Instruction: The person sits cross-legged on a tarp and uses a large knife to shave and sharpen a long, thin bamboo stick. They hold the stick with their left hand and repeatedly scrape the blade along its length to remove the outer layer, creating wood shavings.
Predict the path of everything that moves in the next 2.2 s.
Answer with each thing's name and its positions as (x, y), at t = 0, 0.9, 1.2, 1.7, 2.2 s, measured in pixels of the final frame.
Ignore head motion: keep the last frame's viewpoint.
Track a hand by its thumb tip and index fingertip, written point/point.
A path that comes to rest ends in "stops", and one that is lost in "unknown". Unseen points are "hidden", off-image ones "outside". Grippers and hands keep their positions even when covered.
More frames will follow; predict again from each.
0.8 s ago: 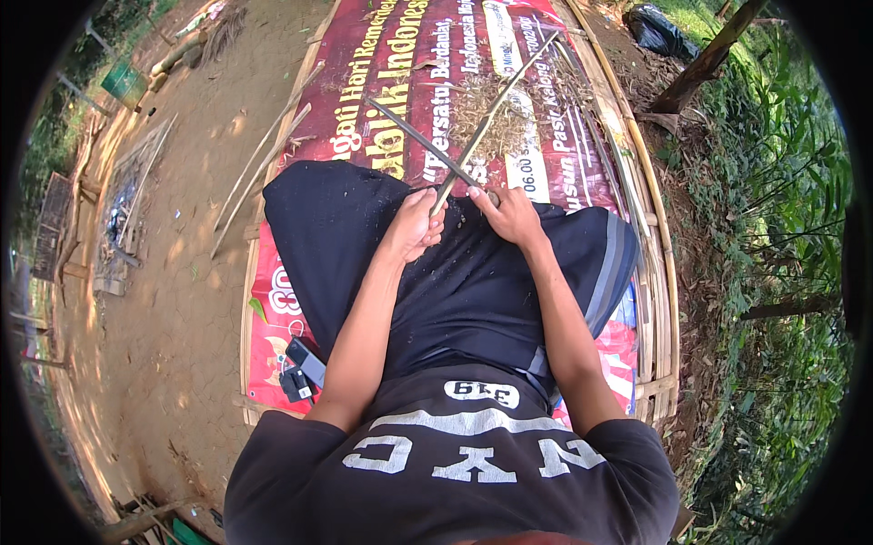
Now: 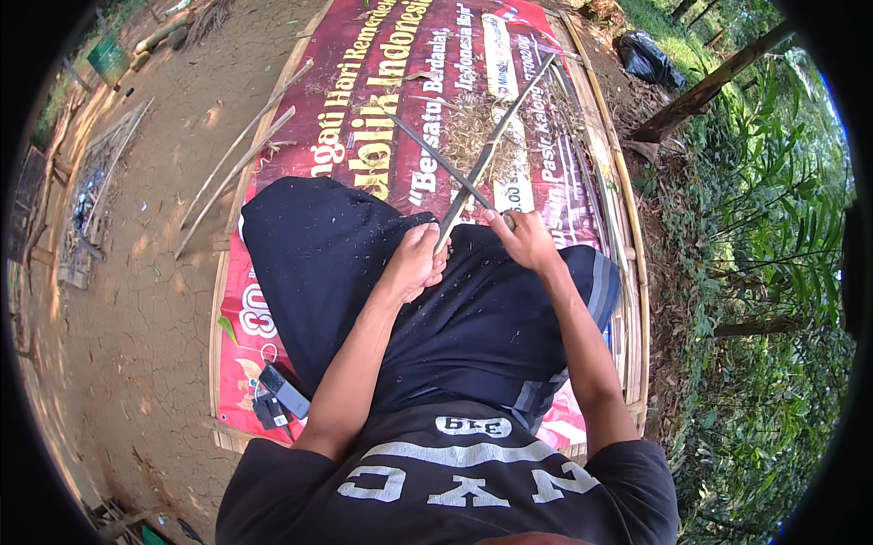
large long-bladed knife: (450, 168) (454, 171) (508, 145) (412, 190) (433, 186)
left hand: (438, 220)/(450, 238) (440, 223)/(454, 245) (448, 228)/(453, 248) (449, 232)/(462, 251) (445, 227)/(457, 259)
right hand: (487, 216)/(507, 233) (502, 218)/(517, 222) (532, 198)/(527, 194) (467, 237)/(480, 251) (486, 227)/(501, 235)

